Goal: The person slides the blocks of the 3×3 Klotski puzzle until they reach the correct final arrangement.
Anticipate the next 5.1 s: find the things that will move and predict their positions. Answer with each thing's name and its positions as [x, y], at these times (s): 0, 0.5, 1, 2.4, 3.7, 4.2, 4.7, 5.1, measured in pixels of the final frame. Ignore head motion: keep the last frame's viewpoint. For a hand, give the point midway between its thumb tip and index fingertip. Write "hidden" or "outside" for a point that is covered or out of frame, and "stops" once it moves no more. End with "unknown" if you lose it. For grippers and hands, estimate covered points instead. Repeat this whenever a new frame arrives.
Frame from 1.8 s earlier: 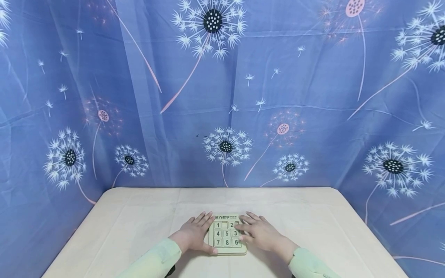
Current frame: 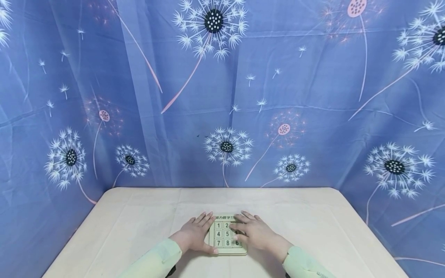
number 3 puzzle tile: [236, 234] [236, 234] [236, 234] [236, 228] stops
right hand: [234, 233] [240, 238] [241, 244] [240, 239] [239, 242] [242, 253] stops

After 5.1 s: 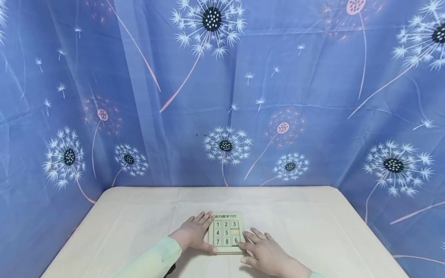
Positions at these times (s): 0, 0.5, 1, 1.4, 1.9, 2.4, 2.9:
right hand: [240, 253] [239, 249] [239, 246] stops

